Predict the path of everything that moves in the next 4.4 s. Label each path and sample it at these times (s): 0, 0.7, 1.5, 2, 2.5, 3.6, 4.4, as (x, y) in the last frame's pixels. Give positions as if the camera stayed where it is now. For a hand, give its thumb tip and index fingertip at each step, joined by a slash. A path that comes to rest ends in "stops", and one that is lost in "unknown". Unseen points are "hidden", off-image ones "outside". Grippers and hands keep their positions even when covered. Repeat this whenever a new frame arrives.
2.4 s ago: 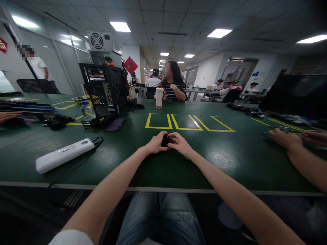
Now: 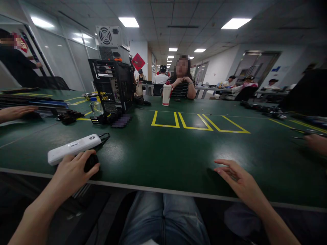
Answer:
small black plastic part: (91, 163) (180, 140) (184, 139) (183, 141) (183, 141) (183, 135) (186, 138)
left hand: (99, 162)/(97, 154) (184, 147)/(182, 138) (189, 148)/(188, 133) (187, 151)/(187, 134) (187, 151)/(187, 134) (185, 144)/(186, 130) (191, 145)/(190, 132)
right hand: (219, 170)/(216, 162) (184, 139)/(180, 138) (188, 138)/(188, 137) (187, 138)/(185, 138) (188, 142)/(187, 138) (188, 136)/(185, 131) (190, 140)/(187, 135)

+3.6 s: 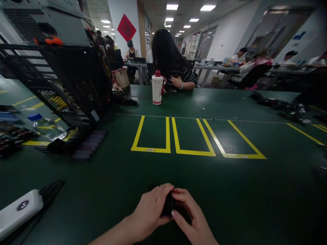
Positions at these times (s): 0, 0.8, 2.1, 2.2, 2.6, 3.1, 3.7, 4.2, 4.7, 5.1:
small black plastic part: (169, 204) (173, 211) (162, 221) (161, 221) (163, 228) (161, 225) (161, 229) (160, 229) (160, 224) (160, 226)
left hand: (170, 218)/(174, 188) (179, 233)/(180, 196) (169, 239)/(169, 204) (169, 239)/(169, 204) (168, 240)/(169, 210) (168, 242)/(168, 212) stops
right hand: (175, 212)/(171, 198) (179, 222)/(176, 203) (169, 230)/(169, 216) (169, 228)/(168, 212) (170, 244)/(169, 226) (167, 237)/(167, 217) (168, 239)/(168, 224) outside/(166, 226) (166, 233)/(165, 213) (166, 240)/(167, 223)

